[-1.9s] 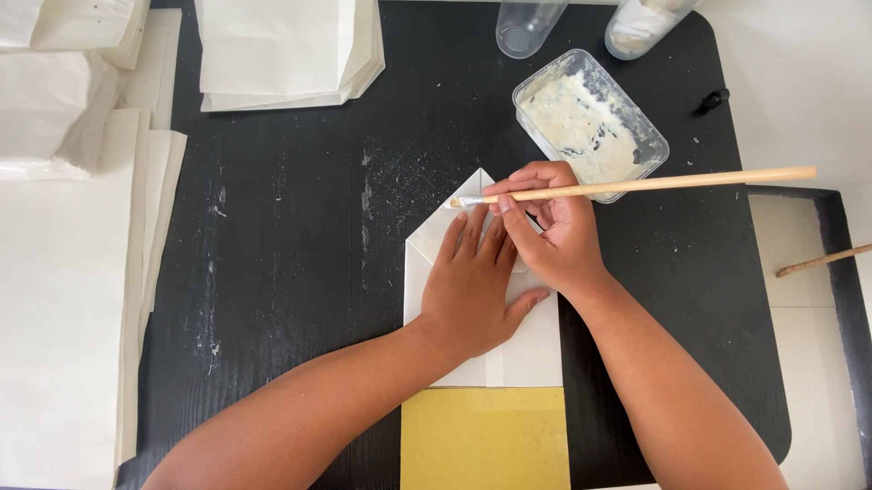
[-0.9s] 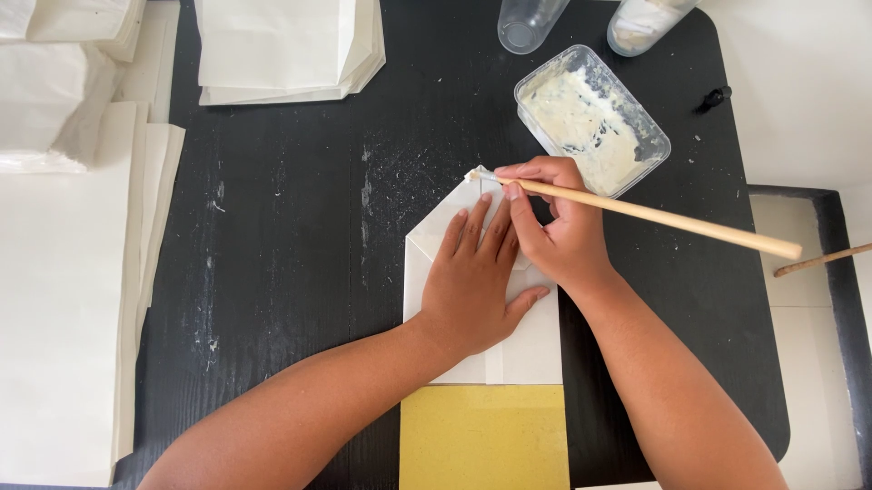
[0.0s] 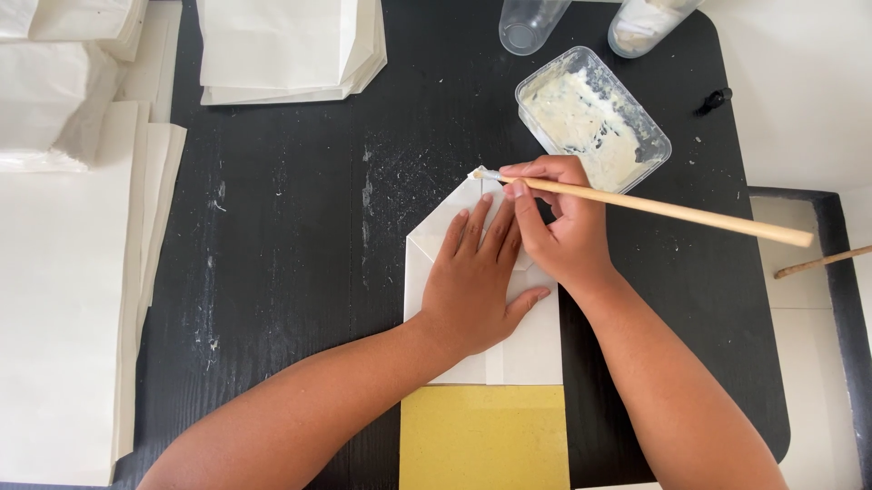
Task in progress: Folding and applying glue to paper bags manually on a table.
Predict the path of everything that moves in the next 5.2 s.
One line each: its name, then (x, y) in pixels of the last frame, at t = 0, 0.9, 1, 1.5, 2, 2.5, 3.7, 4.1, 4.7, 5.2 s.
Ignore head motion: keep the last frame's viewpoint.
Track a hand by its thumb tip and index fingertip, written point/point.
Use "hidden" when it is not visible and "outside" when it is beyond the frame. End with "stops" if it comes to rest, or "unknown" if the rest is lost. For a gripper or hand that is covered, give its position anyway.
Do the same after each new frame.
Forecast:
wooden glue brush: (640, 204) (649, 209) (634, 190) (651, 196) (668, 190) (665, 203) (693, 193) (629, 172) (668, 201) (689, 190)
right hand: (517, 182)/(527, 175) (521, 181)/(530, 177) (502, 196)/(514, 190) (527, 174)/(536, 171) (538, 174)/(549, 171) (536, 184)/(549, 186) (561, 186)/(575, 194) (504, 190)/(514, 190) (538, 180)/(551, 182) (551, 182)/(567, 190)

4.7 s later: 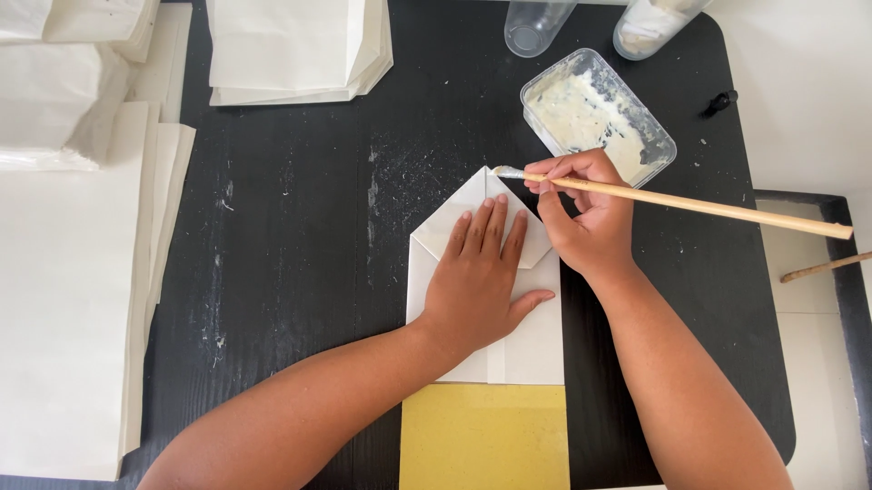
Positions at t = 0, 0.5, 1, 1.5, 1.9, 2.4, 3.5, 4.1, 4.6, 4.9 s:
wooden glue brush: (672, 201) (693, 191) (694, 178) (634, 185) (658, 211) (709, 192) (632, 175) (616, 164) (621, 178) (621, 178)
left hand: (555, 295)/(520, 217) (554, 295)/(514, 218) (556, 295)/(512, 221) (553, 294)/(512, 223) (551, 295)/(510, 219) (552, 296)/(510, 218) (546, 286)/(505, 210) (545, 287)/(507, 215) (496, 262)/(477, 193) (459, 269)/(423, 200)
right hand: (541, 180)/(555, 182) (555, 182)/(571, 190) (570, 174)/(575, 171) (515, 177)/(525, 181) (535, 179)/(546, 177) (561, 189)/(580, 171) (644, 153)/(618, 108) (624, 142)/(624, 117) (560, 199)/(555, 187) (482, 263)/(517, 211)

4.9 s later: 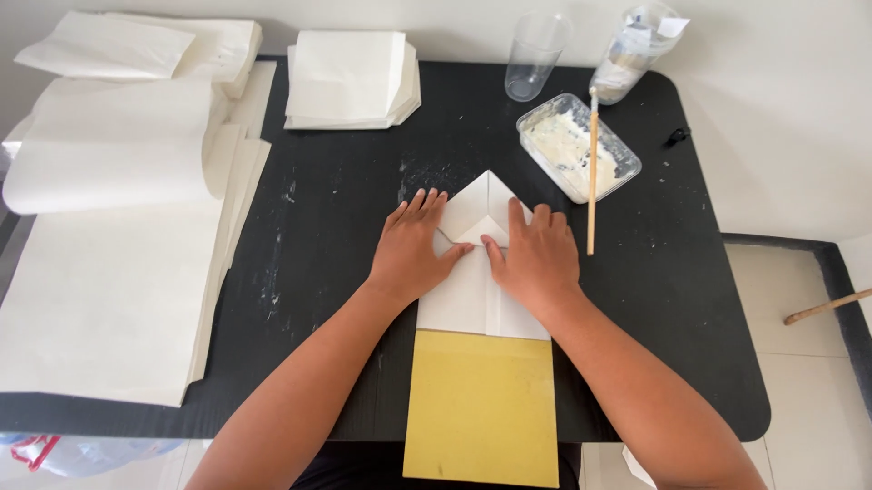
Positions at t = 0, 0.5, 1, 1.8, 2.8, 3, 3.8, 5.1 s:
folded white paper bag: (484, 265) (463, 266) (457, 308) (468, 300) (470, 300) (471, 299) (474, 282) (458, 269)
yellow cardboard template: (482, 400) (453, 407) (496, 434) (499, 425) (500, 424) (500, 425) (484, 422) (468, 412)
left hand: (471, 245)/(444, 195) (459, 228)/(425, 171) (454, 231)/(451, 203) (437, 242)/(467, 199) (465, 254)/(462, 191) (464, 257)/(462, 195) (427, 204)/(439, 216) (449, 214)/(439, 197)
right hand: (489, 246)/(517, 206) (480, 224)/(520, 189) (451, 262)/(487, 188) (471, 248)/(496, 181) (471, 238)/(494, 185) (494, 218)/(492, 188) (484, 216)/(513, 183) (470, 236)/(469, 217)

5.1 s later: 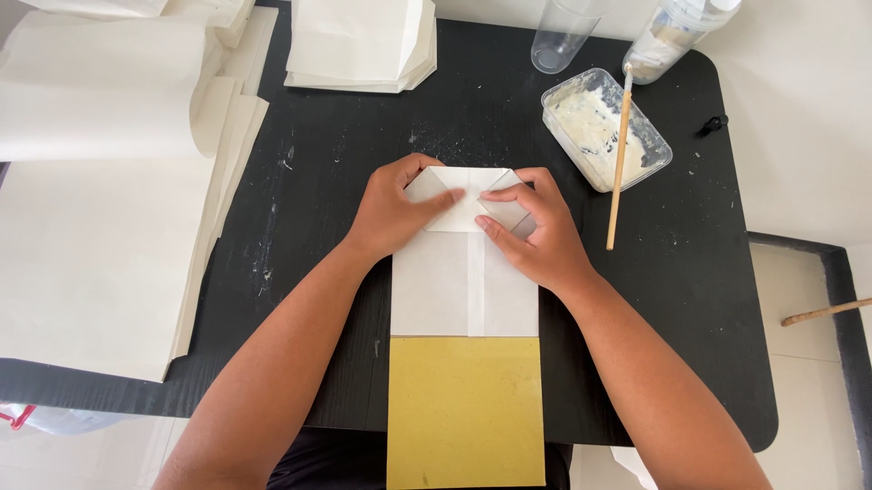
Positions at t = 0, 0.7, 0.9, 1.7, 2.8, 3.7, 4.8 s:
folded white paper bag: (466, 253) (471, 253) (470, 252) (475, 242) (447, 232) (438, 241) (524, 170)
yellow cardboard template: (466, 404) (466, 401) (466, 400) (461, 389) (447, 384) (433, 391) (399, 273)
left hand: (461, 192)/(451, 172) (468, 222)/(480, 202) (450, 201)/(452, 168) (493, 234)/(495, 187) (426, 152)/(422, 155) (400, 146)/(413, 153) (403, 227)/(402, 218)
right hand: (482, 218)/(482, 197) (489, 212)/(492, 185) (487, 209)/(500, 178) (505, 192)/(508, 177) (461, 166)/(479, 145) (450, 240)/(470, 146) (618, 109)/(627, 103)

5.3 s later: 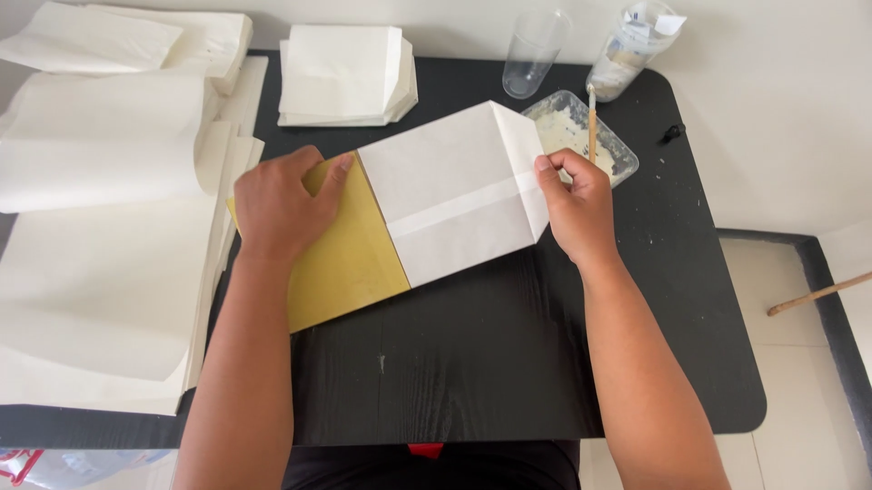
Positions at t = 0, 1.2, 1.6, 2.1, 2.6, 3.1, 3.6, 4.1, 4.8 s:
folded white paper bag: (458, 191) (454, 157) (446, 151) (449, 139) (393, 117) (345, 70) (352, 70) (348, 73) (344, 74)
yellow cardboard template: (341, 245) (408, 252) stops
left hand: (347, 161)/(318, 189) (447, 196)/(447, 151) (395, 185)/(427, 167) (428, 221)/(461, 166) (338, 145)/(369, 115) (396, 91)/(384, 70) (405, 101)/(413, 55) (416, 97)/(409, 73) (440, 104)/(409, 52)
right hand: (547, 165)/(540, 180) (516, 175)/(520, 154) (502, 184)/(517, 151) (493, 187)/(523, 144) (447, 225)/(447, 189) (441, 227)/(442, 201) (438, 224)/(437, 205) (435, 227)/(433, 211) (434, 239)/(436, 204)

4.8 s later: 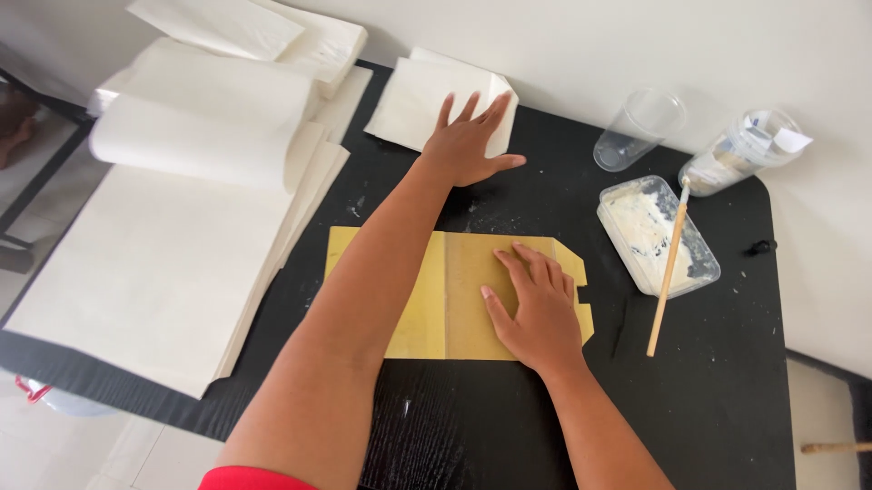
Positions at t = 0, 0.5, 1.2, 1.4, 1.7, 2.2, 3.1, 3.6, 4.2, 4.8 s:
large white paper sheet: (202, 117) (202, 117) (202, 117) (202, 117) (202, 117) (190, 251) (238, 230) (481, 221) (567, 240) (537, 291)
left hand: (527, 158)/(509, 99) (304, 215)/(278, 179) (94, 223)/(99, 245) (63, 266)/(82, 285) (113, 321)/(134, 326) (53, 427)/(77, 423) outside (218, 285)/(276, 250) (394, 197)/(394, 175) (432, 233)/(444, 214)
right hand: (487, 292)/(497, 256) (494, 294)/(501, 258) (492, 293)/(498, 260) (475, 291)/(476, 269) (291, 281)/(282, 245) (273, 241)/(262, 236) (358, 262)/(369, 248) (528, 255)/(541, 225) (694, 297)/(758, 275) (656, 301)/(650, 280)

